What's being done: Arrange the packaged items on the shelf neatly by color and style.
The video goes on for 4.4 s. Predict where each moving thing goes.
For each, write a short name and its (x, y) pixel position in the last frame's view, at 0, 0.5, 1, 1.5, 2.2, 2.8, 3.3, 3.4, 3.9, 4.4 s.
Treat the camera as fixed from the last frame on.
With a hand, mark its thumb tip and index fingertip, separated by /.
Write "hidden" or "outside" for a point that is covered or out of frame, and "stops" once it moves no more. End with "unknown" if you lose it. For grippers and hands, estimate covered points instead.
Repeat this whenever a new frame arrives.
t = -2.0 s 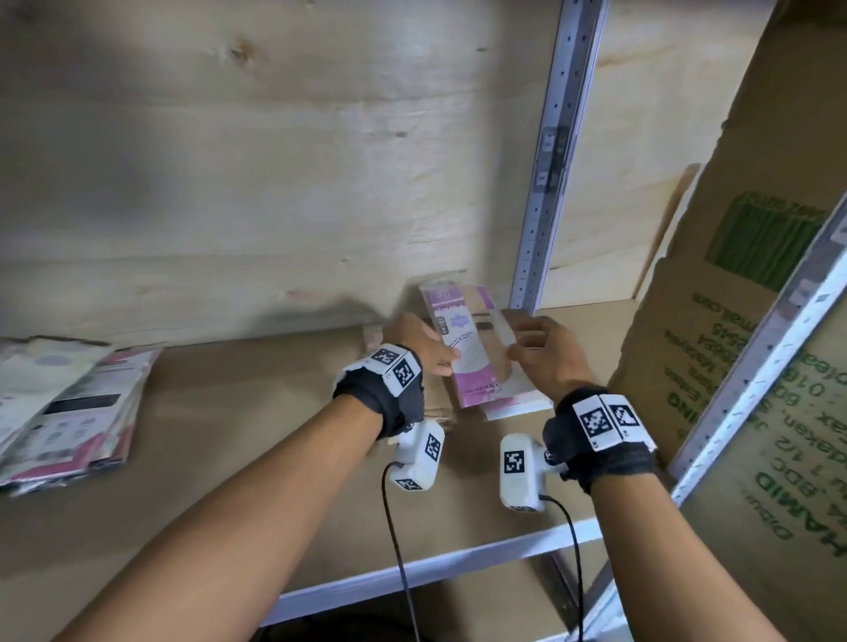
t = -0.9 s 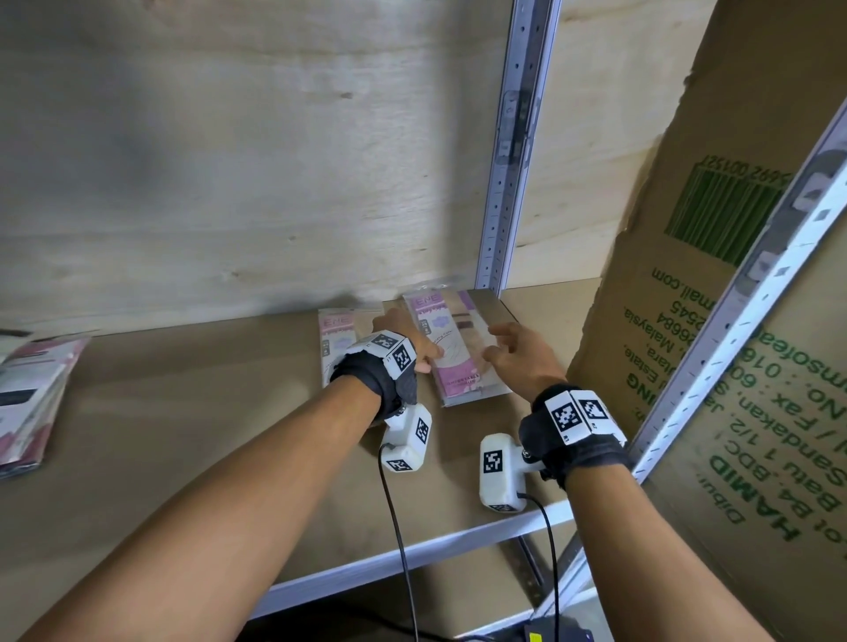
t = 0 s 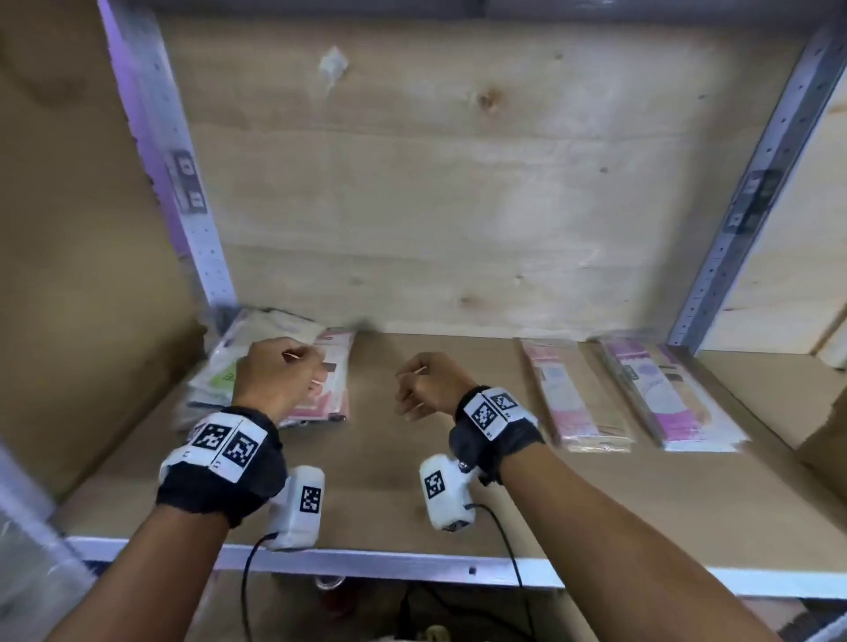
pink-label black stocking pack: (327, 375) (313, 374) (411, 383) (445, 402) (467, 428) (463, 422) (472, 432) (470, 430) (472, 406) (474, 392)
left hand: (320, 350)/(320, 355) (272, 360)/(273, 368) (376, 352)/(373, 364) (410, 366)/(415, 366) (384, 363)/(382, 391) (392, 344)/(404, 365) (394, 349)/(398, 385) (397, 350)/(408, 379) (354, 326)/(399, 358) (459, 433)/(458, 421)
right hand: (408, 385)/(400, 382) (304, 397)/(342, 375) (434, 399)/(430, 384) (479, 390)/(484, 369) (496, 396)/(497, 409) (497, 395)/(497, 410) (502, 408)/(504, 421) (500, 406)/(502, 421) (513, 396)/(512, 408) (501, 409)/(496, 402)

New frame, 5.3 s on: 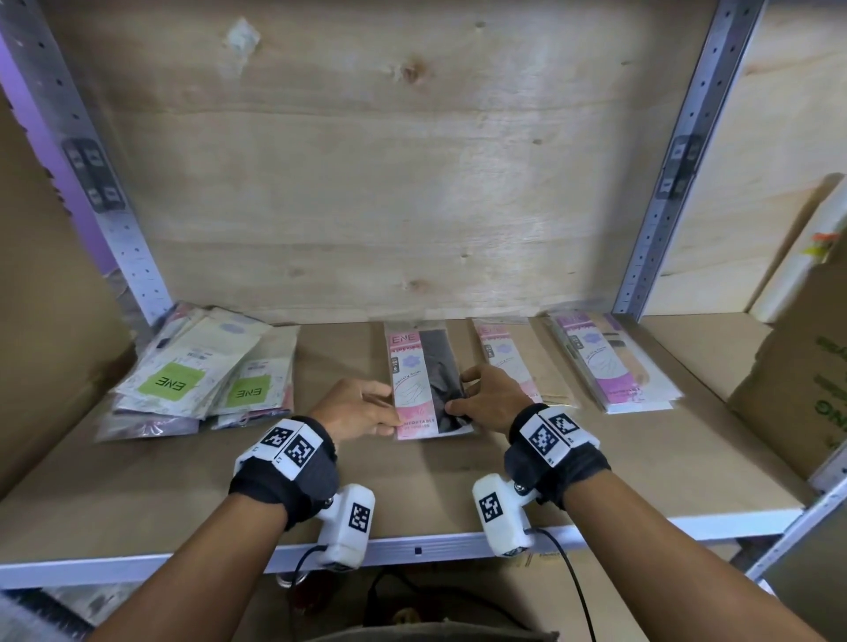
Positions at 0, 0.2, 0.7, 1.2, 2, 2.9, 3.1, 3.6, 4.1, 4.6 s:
pink-label black stocking pack: (425, 380) (428, 386) (431, 375) (434, 370) (428, 359) stops
green pack with pink sock liner: (259, 372) (259, 372) (259, 372) (259, 372) (259, 372) (268, 376) (296, 375) (352, 369) (396, 409) (408, 419)
left hand: (398, 424)/(393, 397) (405, 418)/(393, 398) (417, 400)/(410, 383) (420, 396)/(414, 380) (250, 370)/(248, 377) (214, 403)/(238, 377) (283, 410)/(286, 362) (345, 320)/(346, 323) (337, 331)/(335, 340) (340, 334)/(349, 361)
right hand: (446, 407)/(460, 382) (446, 410)/(457, 384) (443, 402)/(455, 372) (444, 395)/(454, 371) (351, 388)/(346, 387) (316, 386)/(321, 382) (344, 365)/(348, 350) (415, 305)/(410, 328) (430, 397)/(429, 401) (433, 399)/(432, 408)

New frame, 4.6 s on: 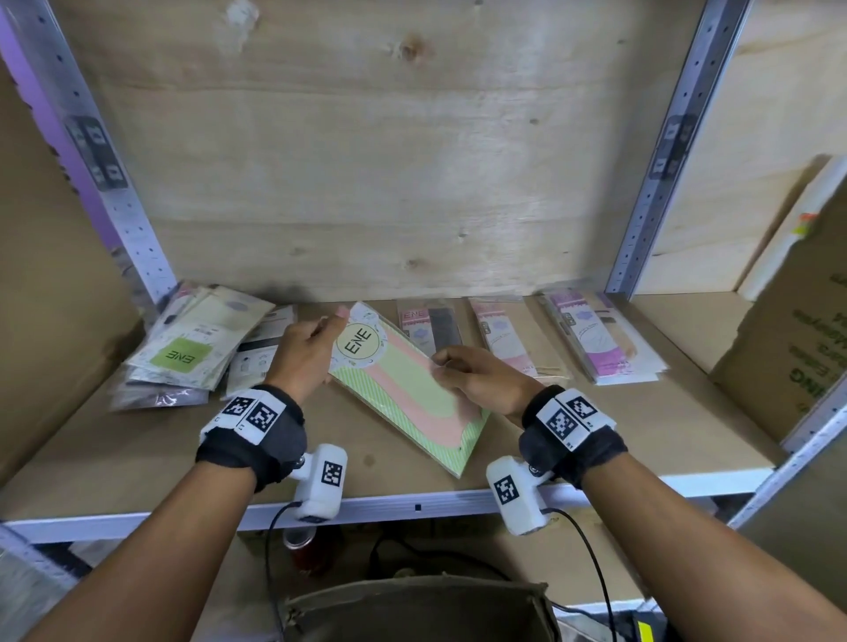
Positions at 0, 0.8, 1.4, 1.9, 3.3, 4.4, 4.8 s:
green pack with pink sock liner: (408, 387) (394, 355) (387, 340) (378, 379) (339, 342) (326, 376) (326, 376)
pink-label black stocking pack: (259, 349) (259, 349) (259, 349) (259, 349) (259, 349) (249, 343) (282, 327)
left hand: (343, 309)/(351, 336) (362, 326)/(367, 353) (348, 315)/(358, 352) (377, 397)/(374, 377) (335, 347)/(324, 342) (225, 334)/(226, 330) (277, 282)/(292, 307)
right hand: (431, 370)/(430, 379) (420, 340)/(417, 364) (421, 323)/(403, 348) (394, 385)/(411, 387) (352, 372)/(374, 353) (283, 363)/(294, 367) (316, 347)/(319, 337)

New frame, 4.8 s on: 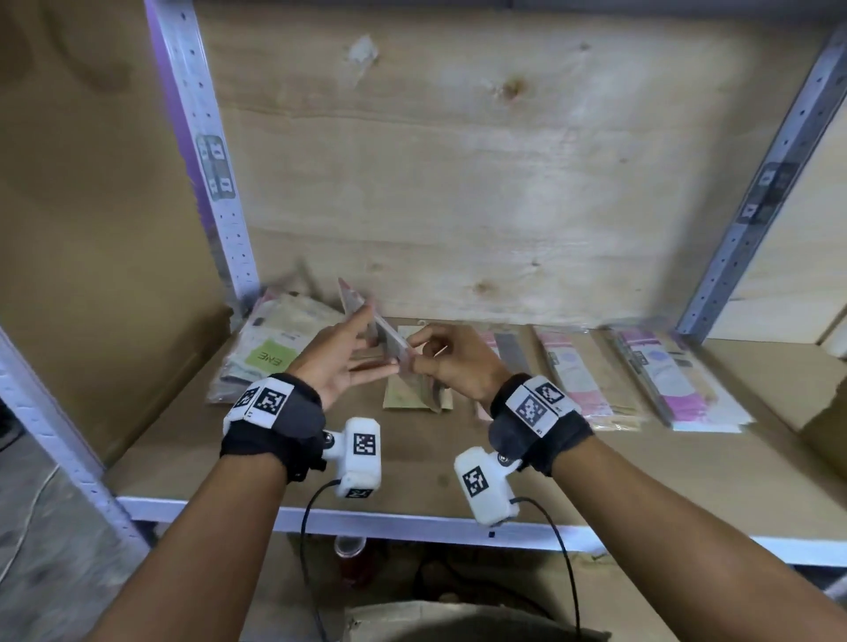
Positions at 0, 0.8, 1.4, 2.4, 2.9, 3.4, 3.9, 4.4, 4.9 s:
pink-label black stocking pack: (390, 344) (450, 381) (475, 402) (478, 403) (475, 383) (474, 362) (489, 352) (507, 361) (508, 372)
left hand: (378, 299)/(383, 323) (413, 342)/(415, 340) (388, 319)/(386, 361) (400, 322)/(418, 342) (340, 302)/(392, 328) (435, 337)/(431, 361) (462, 335)/(469, 354) (492, 382)/(490, 367) (491, 401)/(484, 383)
right hand: (408, 364)/(408, 354) (504, 383)/(507, 392) (528, 386)/(531, 401) (529, 394)/(534, 407) (529, 395)/(529, 400) (509, 358)/(492, 392) (521, 351)/(507, 380) (517, 378)/(533, 375) (524, 397)/(535, 392)

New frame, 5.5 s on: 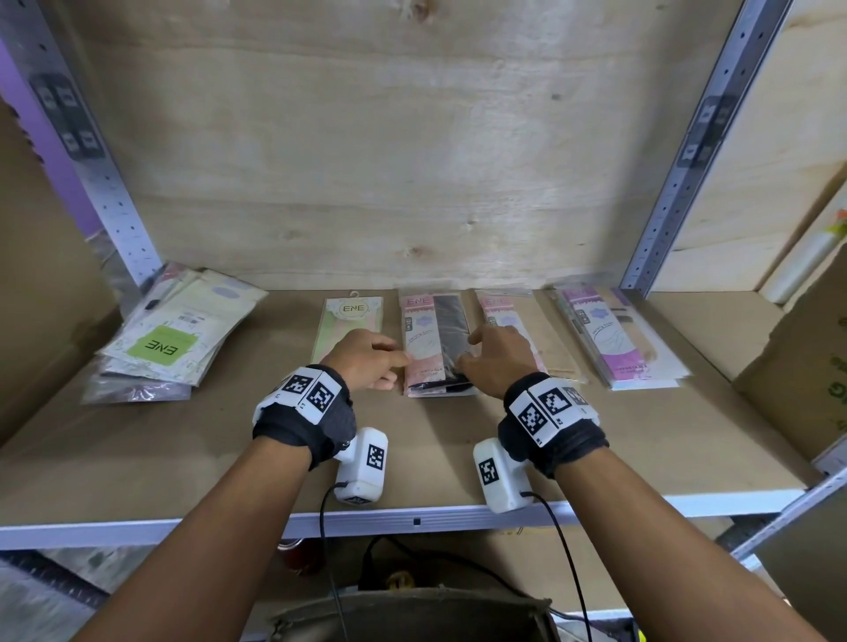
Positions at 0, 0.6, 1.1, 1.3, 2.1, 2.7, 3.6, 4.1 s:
pink-label black stocking pack: (435, 340) (443, 324) stops
green pack with lavender sock liner: (183, 327) (183, 327) (175, 325) (189, 328) (308, 284) (354, 358) (406, 335) (384, 330)
left hand: (409, 356)/(403, 346) (226, 338)/(228, 352) (153, 357)/(147, 370) (140, 360)/(138, 371) (263, 299)/(255, 300) (312, 305)/(323, 331) (369, 307)/(380, 339) (356, 353)/(357, 349)
right hand: (463, 355)/(469, 343) (325, 361)/(321, 369) (210, 315)/(249, 341) (187, 344)/(212, 350) (347, 266)/(322, 283) (389, 330)/(405, 362) (449, 318)/(435, 333) (405, 340)/(400, 343)

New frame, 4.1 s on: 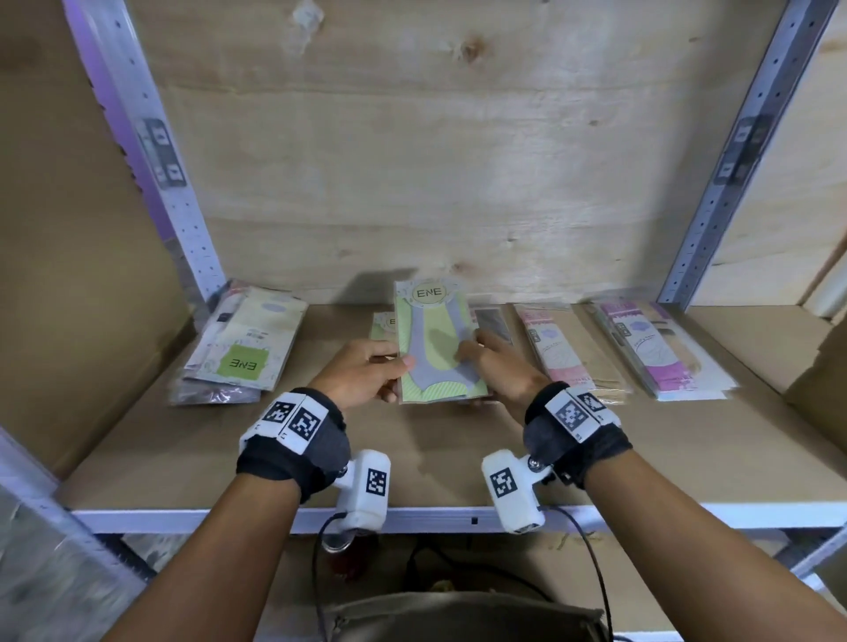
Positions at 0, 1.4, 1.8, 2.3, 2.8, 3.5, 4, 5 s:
green pack with lavender sock liner: (437, 339) (385, 350) (381, 340) stops
green pack with lavender sock liner: (254, 339) (254, 339) (254, 339) (264, 336) (269, 344) (378, 310) (408, 351) (442, 364)
left hand: (412, 360)/(411, 357) (379, 357)/(367, 360) (318, 338)/(321, 332) (236, 348)/(243, 344) (210, 354)/(219, 345) (325, 313)/(332, 302) (384, 311)/(389, 316) (397, 328)/(405, 371)
right hand: (456, 348)/(450, 351) (410, 372)/(424, 351) (386, 345)/(398, 328) (278, 345)/(299, 360) (278, 358)/(289, 363) (391, 291)/(386, 295) (443, 303)/(453, 340) (484, 336)/(460, 345)

